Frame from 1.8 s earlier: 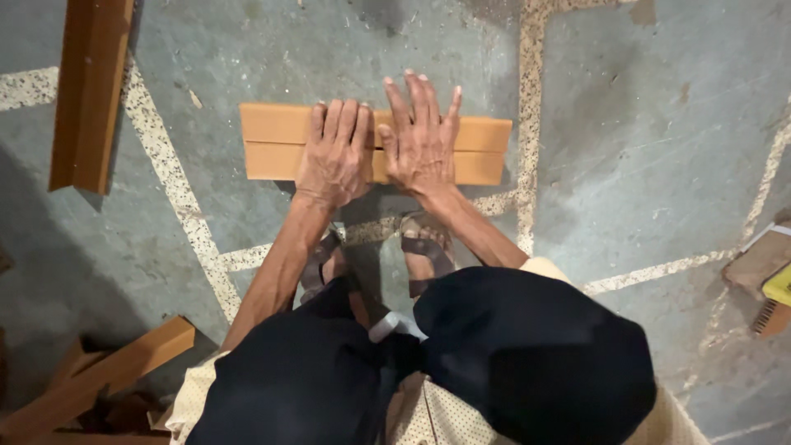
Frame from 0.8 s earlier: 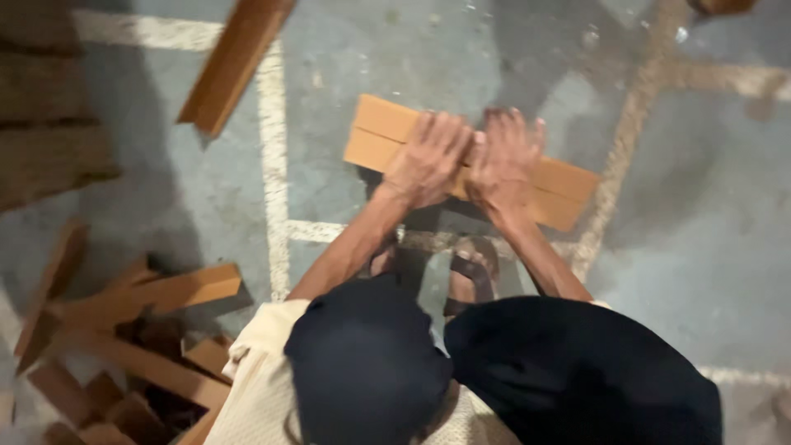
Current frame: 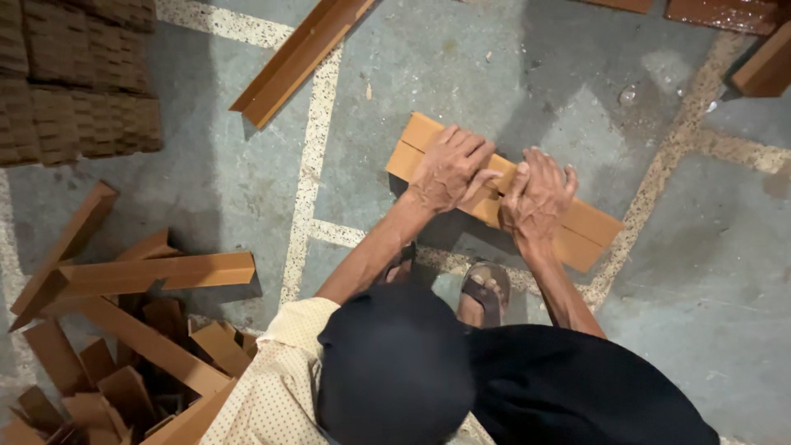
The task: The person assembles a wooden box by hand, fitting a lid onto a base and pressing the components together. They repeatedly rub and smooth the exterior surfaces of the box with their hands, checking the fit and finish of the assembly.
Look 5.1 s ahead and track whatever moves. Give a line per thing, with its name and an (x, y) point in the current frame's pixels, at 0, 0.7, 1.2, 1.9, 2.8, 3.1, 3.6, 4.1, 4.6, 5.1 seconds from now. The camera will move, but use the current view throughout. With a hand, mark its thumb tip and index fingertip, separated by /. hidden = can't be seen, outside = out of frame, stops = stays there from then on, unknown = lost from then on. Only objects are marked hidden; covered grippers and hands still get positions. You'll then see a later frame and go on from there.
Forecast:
left hand: (498, 173)/(490, 148) (467, 104)/(444, 91) (448, 86)/(437, 86) (432, 72)/(431, 88) (425, 70)/(429, 86) (422, 68)/(427, 85) (418, 66)/(426, 88) (412, 66)/(419, 86) (470, 224)/(494, 142) (475, 204)/(493, 149)

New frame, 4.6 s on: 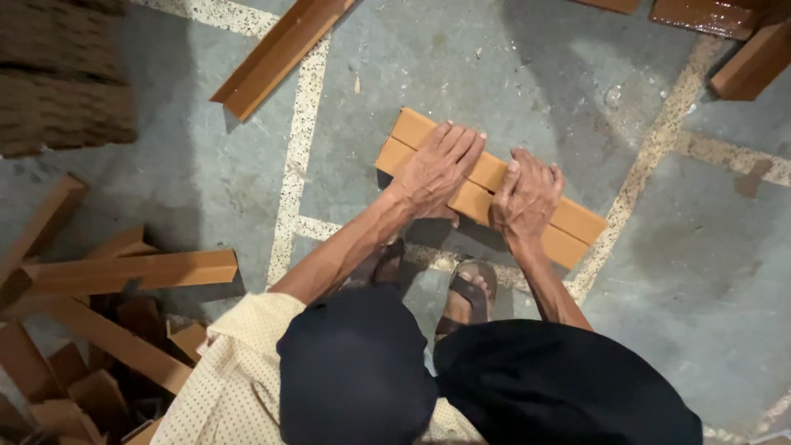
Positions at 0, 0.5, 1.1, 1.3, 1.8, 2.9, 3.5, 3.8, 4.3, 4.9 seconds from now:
long orange-brown box: (488, 190) (490, 185) (487, 193) (482, 191) (477, 190) (476, 191) (479, 193) (481, 195) (477, 189) (470, 169)
left hand: (452, 216)/(477, 133) (457, 196)/(476, 140) (452, 187)/(477, 138) (448, 192)/(472, 143) (440, 210)/(468, 142) (446, 186)/(467, 144) (443, 197)/(468, 144) (446, 183)/(470, 142) (453, 173)/(468, 139) (438, 194)/(459, 124)
right hand: (516, 160)/(515, 147) (516, 160)/(515, 147) (596, 182)/(578, 191) (533, 173)/(525, 171) (608, 189)/(586, 188) (622, 200)/(597, 183) (622, 201)/(622, 179) (621, 199)/(616, 177) (529, 175)/(539, 155) (547, 169)/(553, 157)

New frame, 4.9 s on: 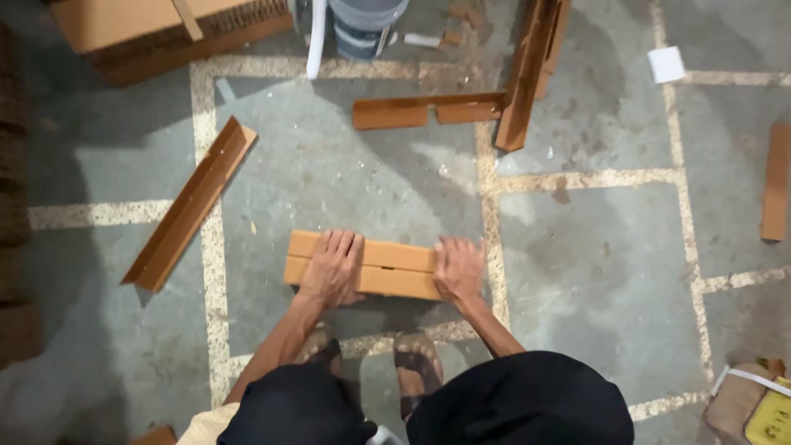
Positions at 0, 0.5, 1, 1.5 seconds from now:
left hand: (362, 295)/(358, 235) (373, 279)/(368, 234) (408, 246)/(393, 237) (305, 201)/(303, 213)
right hand: (439, 249)/(441, 239) (404, 253)/(409, 234) stops

